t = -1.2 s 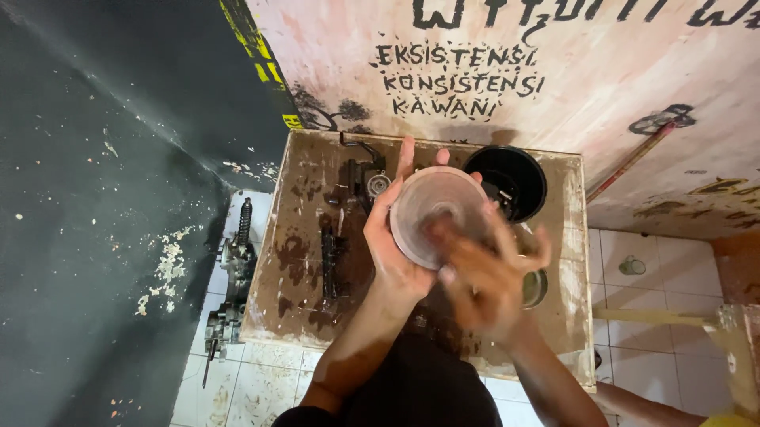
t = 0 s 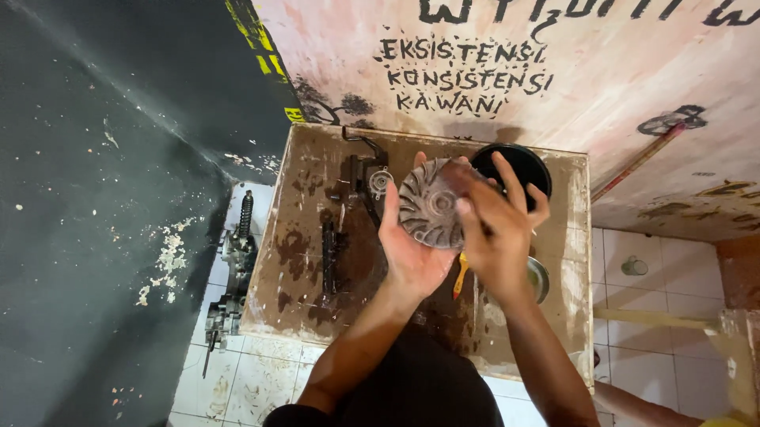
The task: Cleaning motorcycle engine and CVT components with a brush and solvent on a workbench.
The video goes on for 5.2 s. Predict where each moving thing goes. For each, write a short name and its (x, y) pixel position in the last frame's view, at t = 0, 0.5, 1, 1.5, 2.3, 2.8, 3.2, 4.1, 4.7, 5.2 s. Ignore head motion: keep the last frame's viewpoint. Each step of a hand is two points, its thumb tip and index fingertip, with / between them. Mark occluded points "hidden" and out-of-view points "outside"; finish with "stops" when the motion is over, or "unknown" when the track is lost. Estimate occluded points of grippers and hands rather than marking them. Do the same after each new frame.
finned metal CVT pulley face: (442, 203) (437, 200) (437, 196) (438, 198) (447, 202) (454, 211) (448, 214) (444, 244) (438, 245) (437, 240)
small reddish-brown abrasive pad: (460, 179) (424, 245) (431, 247) (437, 242) (440, 224) (437, 194) (417, 215) (453, 198) (424, 226) (458, 208)
left hand: (387, 184)/(426, 150) (388, 181)/(415, 141) (394, 190)/(409, 133) (384, 183)/(411, 136) (375, 184)/(422, 145) (383, 197)/(429, 153) (380, 197)/(433, 158) (389, 215)/(434, 188) (385, 217)/(429, 193) (385, 211)/(431, 187)
right hand: (463, 200)/(459, 180) (430, 247)/(421, 239) (445, 252)/(435, 237) (446, 262)/(440, 249) (444, 247)/(430, 233) (434, 233)/(427, 231) (434, 237)/(422, 229) (449, 233)/(446, 203) (427, 251)/(424, 226) (448, 235)/(447, 214)

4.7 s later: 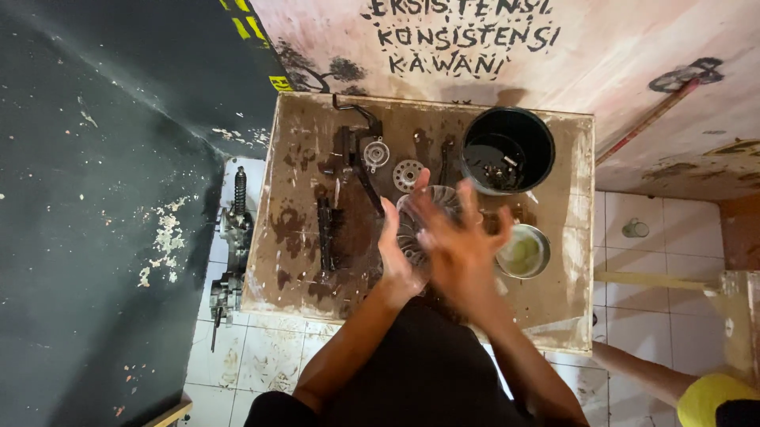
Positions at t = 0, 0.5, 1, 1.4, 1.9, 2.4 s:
finned metal CVT pulley face: (436, 225) (435, 220) (436, 204) (431, 192) (435, 200) (441, 201)
small reddish-brown abrasive pad: (420, 206) (456, 186) (436, 196) (424, 217) (465, 196) (453, 192)
left hand: (379, 198)/(424, 171) (378, 191)/(426, 164) (375, 177)/(422, 143) (378, 175)/(415, 139) (386, 178)/(427, 144) (395, 180)/(434, 149)
right hand: (425, 232)/(420, 206) (446, 215)/(444, 193) (441, 222)/(434, 200) (432, 237)/(427, 213) (465, 229)/(462, 211) (462, 231)/(455, 216)

